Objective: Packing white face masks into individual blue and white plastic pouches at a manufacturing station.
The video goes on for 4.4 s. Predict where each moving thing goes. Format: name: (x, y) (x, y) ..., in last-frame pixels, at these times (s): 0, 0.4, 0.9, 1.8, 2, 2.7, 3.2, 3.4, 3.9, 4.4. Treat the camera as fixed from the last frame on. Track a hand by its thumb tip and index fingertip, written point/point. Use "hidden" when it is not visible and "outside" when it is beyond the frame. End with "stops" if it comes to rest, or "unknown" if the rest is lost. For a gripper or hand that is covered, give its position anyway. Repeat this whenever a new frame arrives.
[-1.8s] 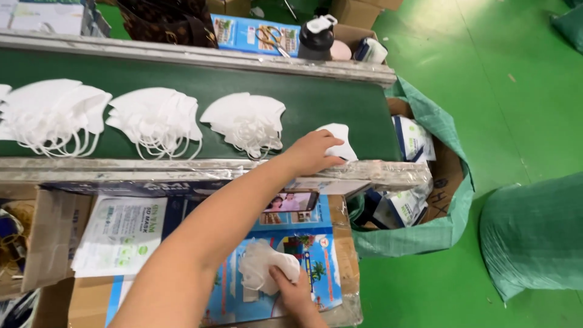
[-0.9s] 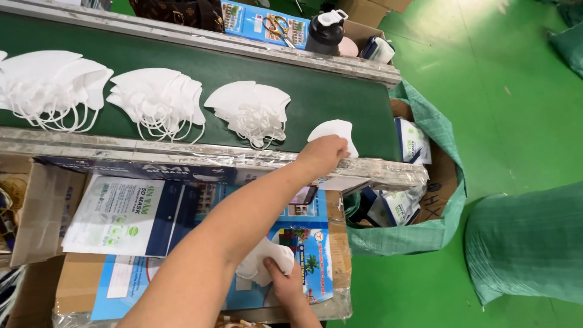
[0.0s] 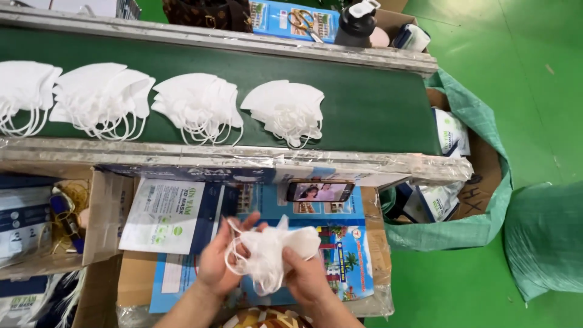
stack of white face masks: (278, 251) (272, 259) (359, 292) (257, 253) (282, 240) hidden hidden hidden hidden hidden
stack of white face masks: (284, 109) (284, 109) (284, 109) (284, 109) (284, 109) (284, 109) (284, 109) (284, 109) (359, 113) (366, 115)
blue and white plastic pouch: (175, 217) (175, 217) (175, 210) (231, 211) (240, 217) (257, 266) (280, 267) (284, 261) (449, 133) (449, 133)
left hand: (220, 219)/(239, 220) (263, 265)/(271, 223) (211, 219)/(206, 202) (246, 254)/(241, 245) (257, 256)/(252, 255) (273, 242)/(267, 244) (280, 251)/(278, 246) (280, 242)/(278, 239) (363, 144)/(355, 107) (342, 131)/(348, 115)
right hand: (286, 251)/(285, 234) (275, 275)/(280, 242) (308, 266)/(302, 261) (268, 252)/(267, 240) (272, 246)/(274, 232) (267, 283)/(266, 275) (286, 257)/(286, 255) (299, 258)/(301, 258) (333, 246)/(338, 231) (317, 252)/(318, 239)

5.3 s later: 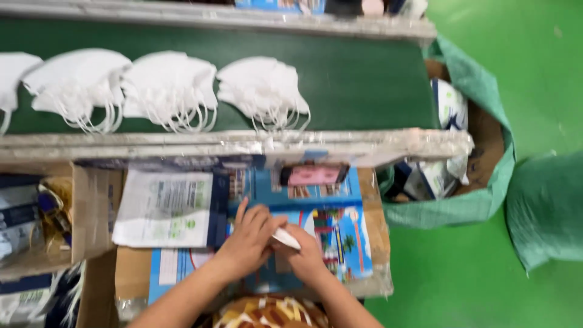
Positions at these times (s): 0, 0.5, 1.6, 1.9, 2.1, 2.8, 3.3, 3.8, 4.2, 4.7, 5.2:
stack of white face masks: (285, 238) (316, 217) (273, 228) (271, 236) hidden hidden hidden hidden hidden hidden hidden
stack of white face masks: (264, 89) (264, 89) (264, 89) (264, 89) (264, 89) (264, 89) (264, 89) (349, 78) (352, 133) (279, 223) (284, 242)
blue and white plastic pouch: (171, 209) (170, 208) (217, 217) (247, 269) (255, 266) (265, 262) (336, 183) (452, 100) stops
left hand: (271, 244)/(283, 213) (219, 215)/(215, 196) (259, 239)/(253, 237) (251, 226)/(249, 221) (254, 236)/(253, 235) (266, 246)/(263, 243) (277, 174)/(269, 143) (370, 103)/(366, 72) (326, 134)/(329, 106) (253, 248)/(248, 200) (265, 251)/(274, 223)
right hand: (275, 244)/(277, 225) (320, 240)/(318, 228) (271, 243)/(271, 232) (266, 260)/(259, 248) (273, 261)/(266, 253) (274, 245)/(274, 244) (358, 214)/(348, 208) (306, 228)/(309, 216) (310, 234)/(312, 220) (296, 238)/(298, 220) (277, 249)/(274, 233)

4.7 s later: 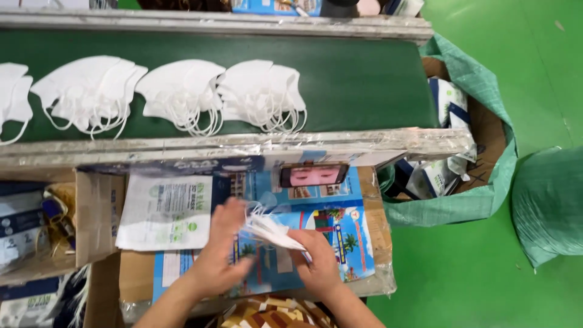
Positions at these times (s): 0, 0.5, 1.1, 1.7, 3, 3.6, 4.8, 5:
stack of white face masks: (273, 232) (272, 253) (280, 235) (255, 252) hidden hidden hidden hidden
stack of white face masks: (262, 93) (262, 93) (262, 93) (262, 93) (262, 93) (259, 88) (268, 248) (274, 239)
blue and white plastic pouch: (173, 211) (173, 211) (168, 214) (234, 213) (257, 268) (410, 94) hidden hidden
left hand: (247, 259)/(241, 210) (259, 260)/(268, 232) (215, 219)/(212, 203) (245, 255)/(237, 252) (258, 251)/(256, 245) (288, 110)/(267, 76) (256, 250)/(267, 215) (267, 253)/(271, 220)
right hand: (291, 247)/(292, 229) (272, 258)/(268, 242) (296, 248)/(294, 225) (263, 247)/(265, 239) (268, 252)/(266, 249) (319, 229)/(310, 220) (264, 263)/(273, 224) (269, 252)/(269, 234)

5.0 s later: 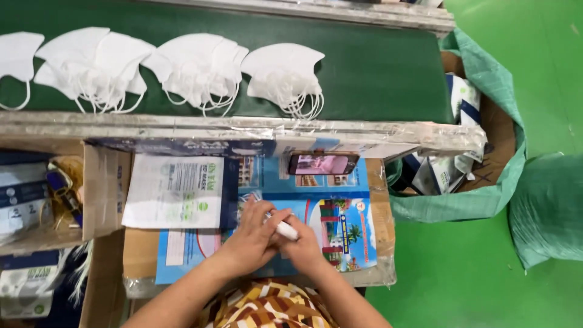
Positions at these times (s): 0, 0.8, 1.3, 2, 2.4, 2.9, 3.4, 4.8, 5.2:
stack of white face masks: (282, 228) (293, 226) (286, 230) (293, 221) (272, 236) hidden hidden hidden hidden
stack of white face masks: (283, 76) (283, 76) (283, 76) (283, 76) (283, 76) (283, 76) (283, 76) (281, 209) (278, 222)
blue and white plastic pouch: (180, 192) (178, 199) (176, 199) (243, 205) (247, 270) (260, 245) (267, 255) (463, 102) hidden
left hand: (276, 240)/(281, 208) (226, 209)/(222, 195) (223, 203)/(219, 192) (263, 241)/(256, 238) (256, 223)/(256, 218) (252, 217)/(250, 217) (265, 237)/(264, 232) (248, 228)/(243, 186) (268, 236)/(276, 196)
right hand: (276, 240)/(277, 222) (299, 238)/(299, 219) (293, 250)/(293, 218) (283, 225)/(290, 218) (266, 255)/(261, 245) (274, 253)/(275, 238) (284, 245)/(285, 243) (294, 227)/(296, 213) (272, 243)/(280, 210)

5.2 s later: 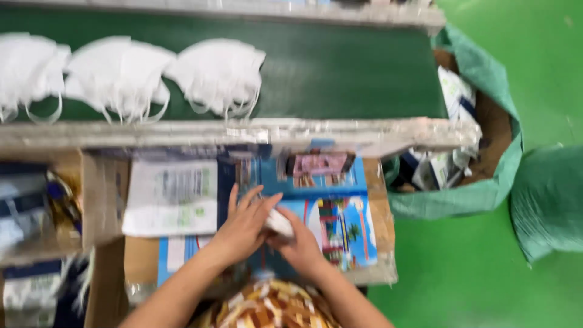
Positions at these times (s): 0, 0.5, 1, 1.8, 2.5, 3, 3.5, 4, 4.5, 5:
stack of white face masks: (278, 222) (368, 288) (282, 230) (279, 228) hidden hidden hidden hidden hidden hidden
stack of white face masks: (219, 74) (219, 74) (219, 74) (219, 74) (219, 74) (219, 74) (219, 74) (287, 66) (294, 219) (297, 245)
blue and white plastic pouch: (179, 197) (180, 198) (197, 200) (231, 221) (255, 252) (264, 258) (307, 198) (459, 100) hidden hidden
left hand: (269, 237)/(276, 198) (232, 206)/(224, 182) (231, 208)/(226, 199) (260, 231)/(256, 230) (251, 214)/(248, 219) (269, 242)/(268, 237) (262, 188)/(261, 172) (282, 93)/(285, 71) (261, 226)/(254, 187) (284, 256)/(300, 218)
right hand: (273, 244)/(281, 211) (346, 267)/(335, 254) (295, 246)/(288, 225) (268, 248)/(264, 242) (267, 258)/(264, 235) (278, 249)/(281, 228) (338, 217)/(331, 215) (307, 228)/(306, 222) (301, 230)/(303, 213) (281, 257)/(285, 238)

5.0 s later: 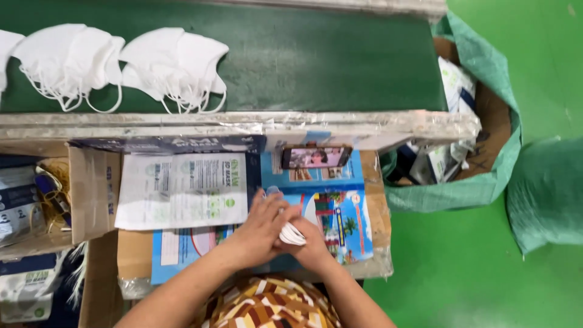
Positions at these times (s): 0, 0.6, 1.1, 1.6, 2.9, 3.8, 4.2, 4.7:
stack of white face masks: (291, 233) (310, 211) (291, 223) (297, 211) hidden hidden hidden hidden
blue and white plastic pouch: (208, 190) (218, 193) (214, 193) (252, 196) (259, 242) (425, 78) hidden hidden
blue and white plastic pouch: hidden hidden hidden (270, 182) (270, 182) (280, 203) (217, 195) (165, 188)
left hand: (280, 244)/(296, 206) (249, 214)/(248, 195) (251, 197)/(247, 196) (266, 228)/(258, 226) (265, 231)/(262, 223) (261, 219)/(251, 190) (203, 213)/(203, 194) (188, 188)/(168, 164)
right hand: (278, 245)/(281, 226) (309, 224)/(312, 208) (299, 238)/(292, 217) (281, 216)/(283, 209) (271, 245)/(269, 233) (314, 209)/(321, 192) (293, 216)/(298, 198) (293, 216)/(299, 200)

